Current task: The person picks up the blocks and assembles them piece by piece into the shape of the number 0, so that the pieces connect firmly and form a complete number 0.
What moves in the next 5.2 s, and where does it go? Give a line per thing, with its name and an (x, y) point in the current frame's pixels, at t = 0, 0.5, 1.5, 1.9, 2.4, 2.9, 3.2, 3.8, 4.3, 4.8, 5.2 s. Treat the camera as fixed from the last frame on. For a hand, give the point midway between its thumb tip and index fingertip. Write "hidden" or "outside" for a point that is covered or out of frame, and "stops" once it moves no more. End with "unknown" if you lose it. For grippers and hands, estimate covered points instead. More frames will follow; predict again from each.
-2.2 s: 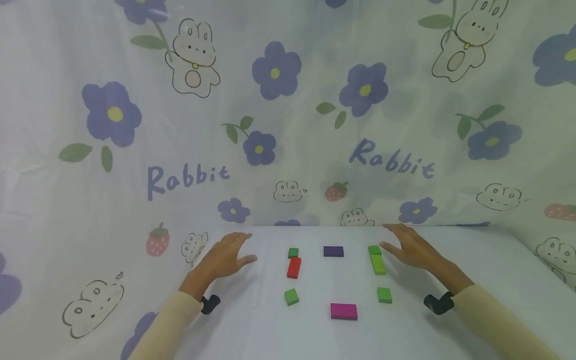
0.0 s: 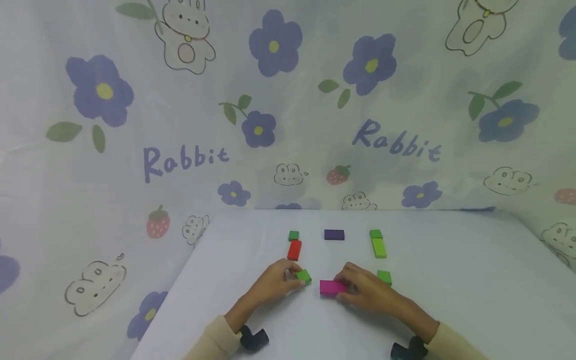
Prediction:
light green square block: (384, 277) (384, 277) (384, 277) (384, 277) (384, 277) (384, 277) (385, 277) (384, 274) (365, 273) (351, 277) (349, 280)
right hand: (327, 294) (325, 297) (324, 297) (323, 296) (342, 274) (384, 276) (382, 279) (381, 277) (361, 277) (347, 281) (345, 285)

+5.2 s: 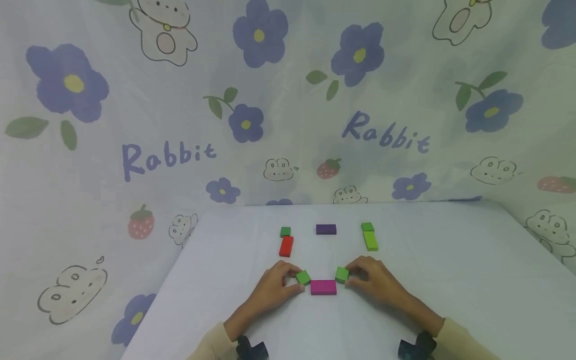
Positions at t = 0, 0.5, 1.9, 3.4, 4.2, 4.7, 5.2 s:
lime green rectangular block: (370, 240) (370, 240) (370, 240) (371, 240) (354, 247) (340, 256) (340, 258)
right hand: (337, 279) (337, 280) (336, 279) (367, 241) (349, 249) (336, 257) (335, 259)

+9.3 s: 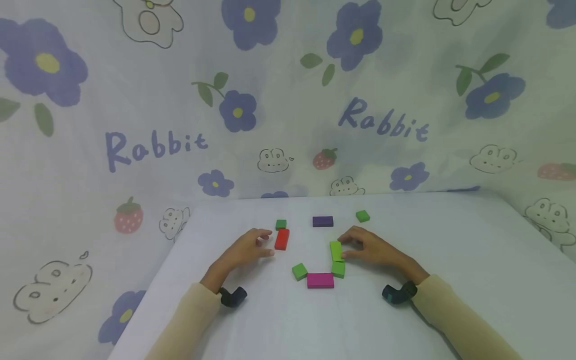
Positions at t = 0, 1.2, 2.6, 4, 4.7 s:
red rectangular block: (282, 239) (282, 239) (291, 247) (295, 253) (295, 253)
left hand: (263, 245) (268, 241) (279, 250) (282, 255) (282, 254)

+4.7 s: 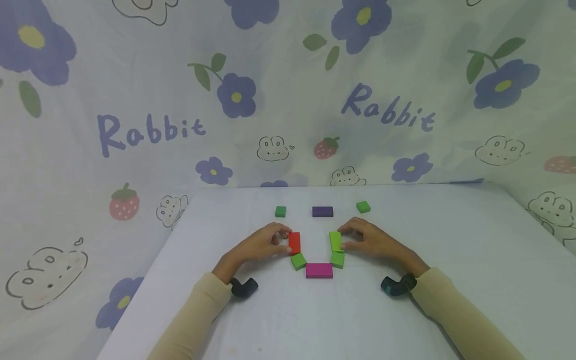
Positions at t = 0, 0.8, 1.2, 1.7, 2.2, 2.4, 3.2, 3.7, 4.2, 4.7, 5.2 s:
left hand: (281, 243) (281, 244) (281, 243) (281, 243) (280, 238) (273, 227) (262, 209) (264, 210) stops

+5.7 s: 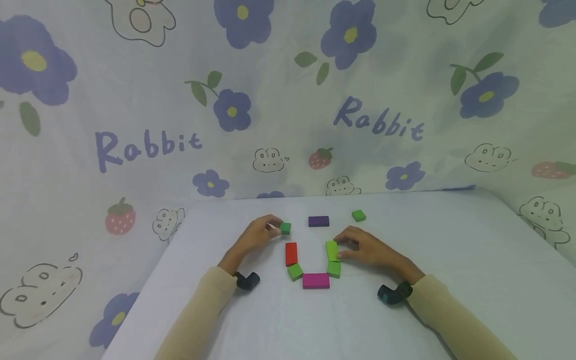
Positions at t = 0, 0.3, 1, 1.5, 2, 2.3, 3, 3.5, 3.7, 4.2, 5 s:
dark green square block: (285, 228) (289, 230) (293, 235) stops
left hand: (271, 229) (275, 231) (279, 236) (280, 236) (281, 236) (281, 236) (280, 247) stops
right hand: (327, 251) (327, 251) (327, 251) (327, 251) (327, 251) (327, 251) (327, 250) (333, 232) (343, 219) (360, 209) (354, 215)

